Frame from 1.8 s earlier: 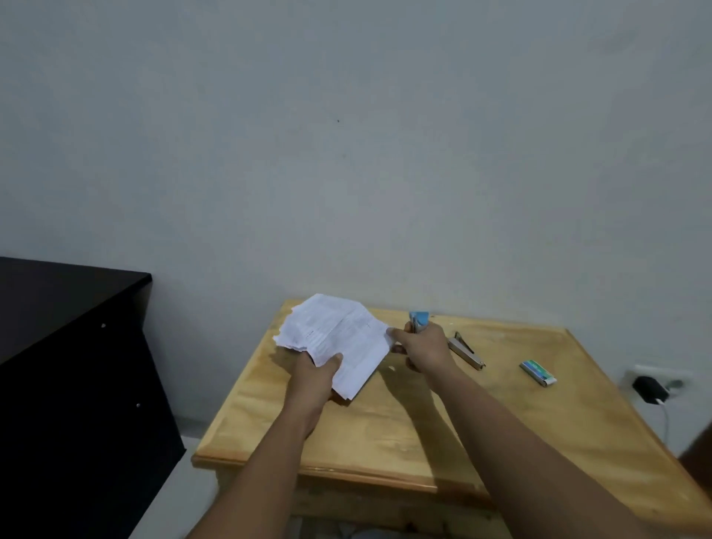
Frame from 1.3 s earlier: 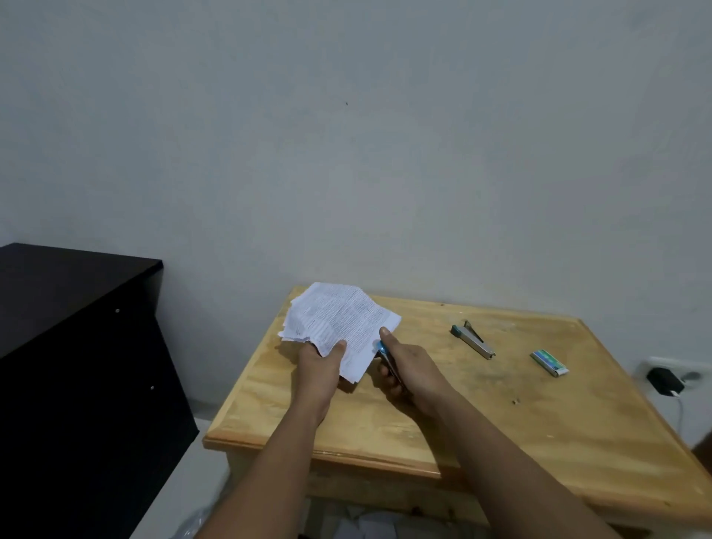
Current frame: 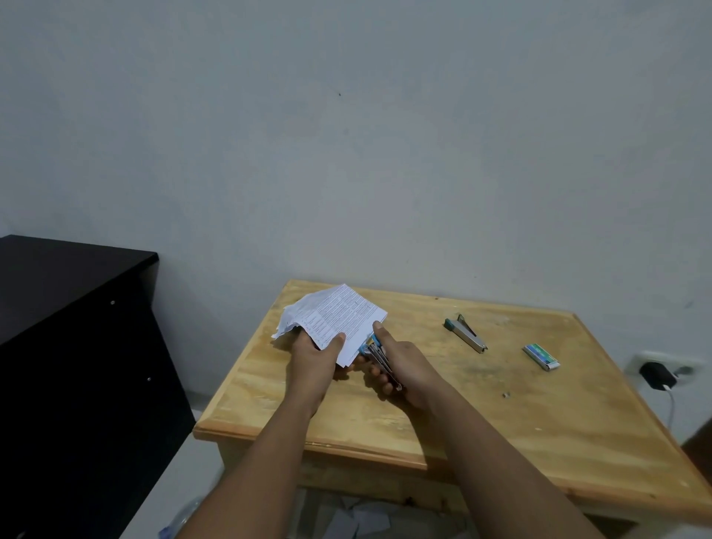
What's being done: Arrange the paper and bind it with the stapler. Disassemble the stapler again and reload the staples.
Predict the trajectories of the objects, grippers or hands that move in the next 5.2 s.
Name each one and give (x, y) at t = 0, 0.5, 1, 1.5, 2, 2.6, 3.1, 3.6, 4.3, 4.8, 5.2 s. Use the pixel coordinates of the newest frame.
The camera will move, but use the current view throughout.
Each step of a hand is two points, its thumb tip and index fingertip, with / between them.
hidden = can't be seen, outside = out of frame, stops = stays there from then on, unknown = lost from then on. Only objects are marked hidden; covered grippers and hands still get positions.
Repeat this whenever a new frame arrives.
stapler with light blue tip: (380, 360) (379, 353) (374, 357) (377, 364) (378, 364) (383, 360) (391, 346) (398, 334) stops
stapler with dark green tip: (466, 335) (466, 335) (466, 335) (466, 335) (466, 335) (466, 335) (466, 335) (466, 335) (469, 327) (418, 359) (426, 373)
left hand: (343, 332)/(331, 318) (336, 333)/(323, 319) (348, 334)/(335, 317) (346, 340)/(338, 320) (336, 326)/(331, 318) (315, 320)/(304, 296) (329, 332)/(304, 327) (343, 333)/(321, 320) (358, 330)/(331, 313) (411, 344)/(408, 344) (409, 355)/(413, 349)
right hand: (373, 323)/(360, 369) (361, 357)/(361, 344) (364, 337)/(356, 359) (360, 347)/(357, 361) (358, 350)/(356, 358) (364, 347)/(364, 358) (388, 333)/(402, 348) (397, 304)/(418, 306) (473, 332)/(470, 322) (413, 365)/(419, 335) (433, 360)/(428, 364)

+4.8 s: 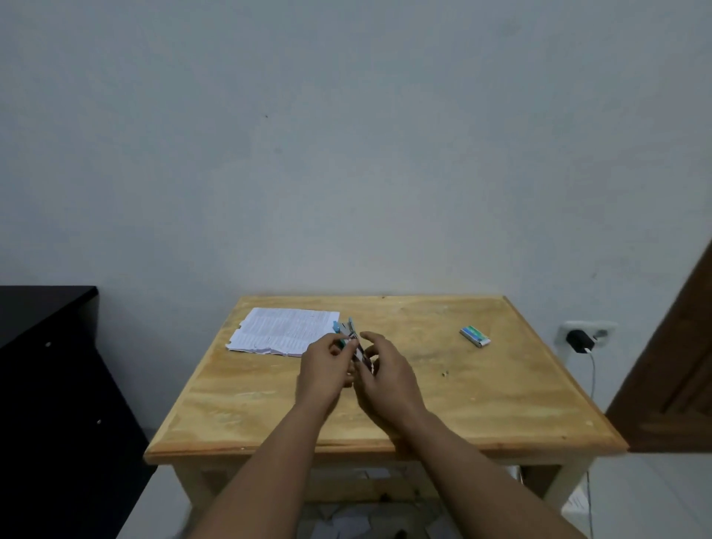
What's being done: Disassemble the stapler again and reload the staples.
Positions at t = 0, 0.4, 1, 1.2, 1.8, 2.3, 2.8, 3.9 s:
stapler with dark green tip: (357, 352) (366, 364) (367, 365) (373, 357) (382, 359) (390, 349) (386, 352) (381, 355)
left hand: (356, 341)/(354, 341) (355, 351)/(359, 345) (354, 353)/(347, 354) (342, 351)/(330, 343) (373, 370)/(382, 340) (374, 369)/(387, 331) (372, 371)/(382, 344) (374, 363)/(367, 359)
right hand: (358, 359)/(362, 331) (377, 353)/(374, 357) (366, 354)/(362, 360) (393, 342)/(384, 341) (397, 341)/(390, 328) (401, 342)/(389, 328) (402, 347)/(389, 331) (392, 350)/(389, 330)

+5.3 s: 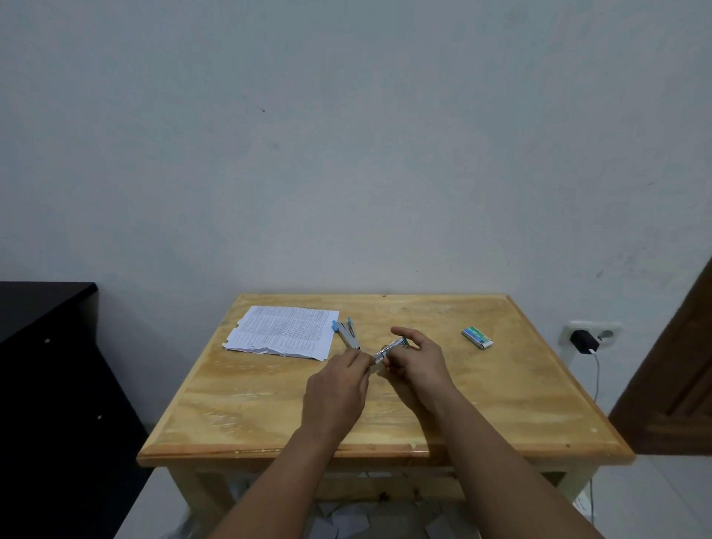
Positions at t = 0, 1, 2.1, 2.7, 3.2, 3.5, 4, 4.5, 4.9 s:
stapler with dark green tip: (378, 357) (383, 368) (386, 366) (390, 363) (373, 340) (384, 355) (394, 350) (396, 371) (393, 388)
left hand: (367, 375)/(371, 363) (389, 364)/(392, 368) (388, 358)/(398, 363) (384, 366)/(395, 365) (369, 345)/(373, 344) (375, 363)/(376, 363) (379, 368)/(385, 341) (399, 368)/(394, 337) (398, 342)/(382, 316)
right hand: (390, 359)/(391, 332) (415, 340)/(379, 328) (416, 336)/(380, 327) (432, 320)/(384, 315) (439, 324)/(427, 347) (457, 354)/(460, 363) (472, 331)/(464, 342) (472, 349)/(479, 346) (480, 352)/(477, 348)

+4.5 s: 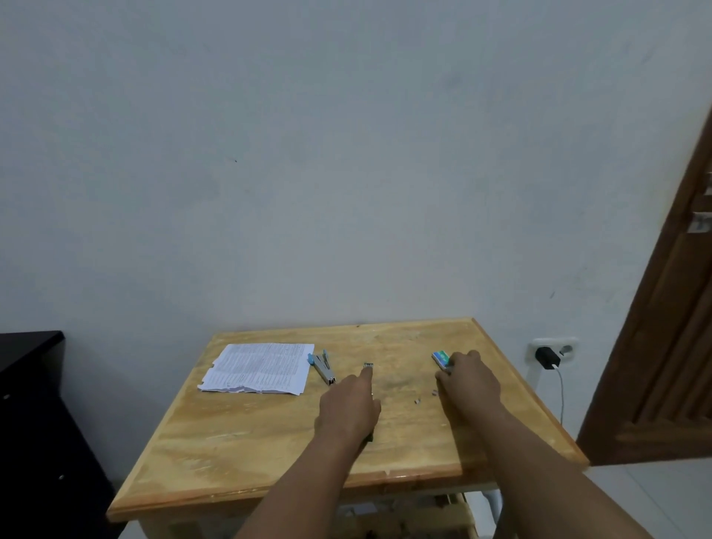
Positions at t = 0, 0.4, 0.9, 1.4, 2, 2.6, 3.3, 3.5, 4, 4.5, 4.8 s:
stapler with dark green tip: (370, 398) (365, 421) stops
small blue-green staple box: (443, 360) (438, 366) (443, 374) (411, 363) (346, 385) (347, 389) (362, 383) (370, 380) (376, 379) stops
left hand: (374, 395)/(368, 364) (371, 369)/(355, 344) (371, 377)/(362, 357) (374, 363)/(366, 359) (350, 383)/(352, 375) (355, 386)/(355, 377) (363, 382)/(361, 378) (369, 379)/(367, 375) (376, 375)/(374, 373) (371, 373)/(376, 366) (372, 375)/(375, 365)
right hand: (443, 370)/(451, 367) (450, 372)/(448, 368) (451, 389)/(452, 373) (420, 377)/(418, 364) (383, 384)/(377, 369) (371, 384)/(374, 382) (463, 398)/(472, 405) (462, 381)/(466, 389) (396, 362)/(396, 366) (394, 370)/(390, 367) (389, 367)/(390, 375)

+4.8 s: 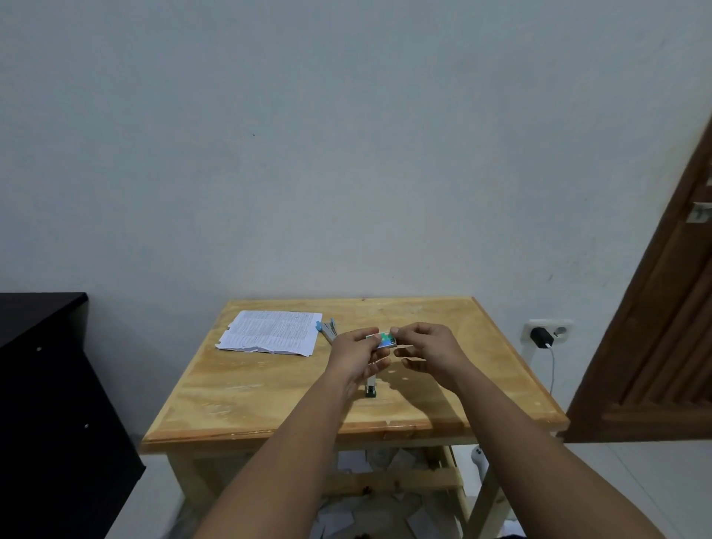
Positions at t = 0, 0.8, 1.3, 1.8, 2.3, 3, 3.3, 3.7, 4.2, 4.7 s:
stapler with dark green tip: (370, 380) (371, 352) (367, 350) (349, 363) (340, 364) (343, 363) (342, 363) (338, 366) stops
small blue-green staple box: (385, 340) (435, 340) stops
strip of silver staples: hidden hidden hidden hidden (371, 377) (370, 379) (366, 382) (358, 369) (354, 363) (351, 363)
left hand: (376, 338)/(379, 330) (381, 365)/(361, 339) (360, 363)/(362, 349) (328, 369)/(343, 354) stops
right hand: (393, 331)/(393, 339) (451, 337)/(450, 341) (460, 365)/(463, 364) (412, 359)/(415, 356) (376, 378)/(372, 375) (372, 380)/(371, 376) (366, 383)/(368, 377) (359, 370)/(362, 366) (357, 359)/(357, 358) (354, 358)/(354, 356)

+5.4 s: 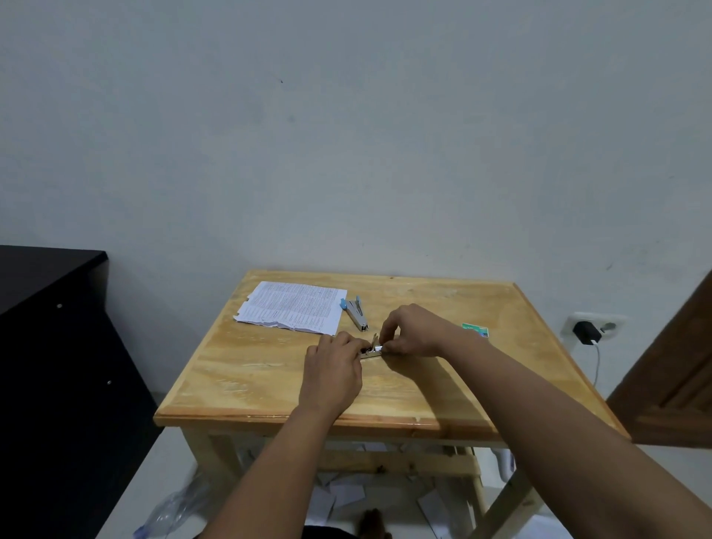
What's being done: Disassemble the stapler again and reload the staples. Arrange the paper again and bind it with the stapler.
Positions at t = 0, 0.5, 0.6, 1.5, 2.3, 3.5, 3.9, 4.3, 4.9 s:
stapler with dark green tip: (368, 352) (368, 352) (369, 353) (373, 352) (373, 352) (371, 349) (394, 339) (384, 330) (401, 321)
left hand: (356, 353)/(367, 341) (356, 354)/(367, 341) (356, 354)/(367, 341) (357, 354)/(368, 341) (357, 355)/(370, 340) (359, 353)/(348, 328) (389, 342)/(393, 327) (383, 336)/(383, 319) (345, 313)/(353, 312)
right hand: (383, 344)/(381, 342) (381, 346)/(379, 338) (382, 348)/(378, 342) (401, 343)/(394, 341) (410, 341)/(396, 348) (396, 344)/(394, 333) (402, 345)/(402, 327) (406, 320)/(408, 307) (384, 313)/(399, 323)

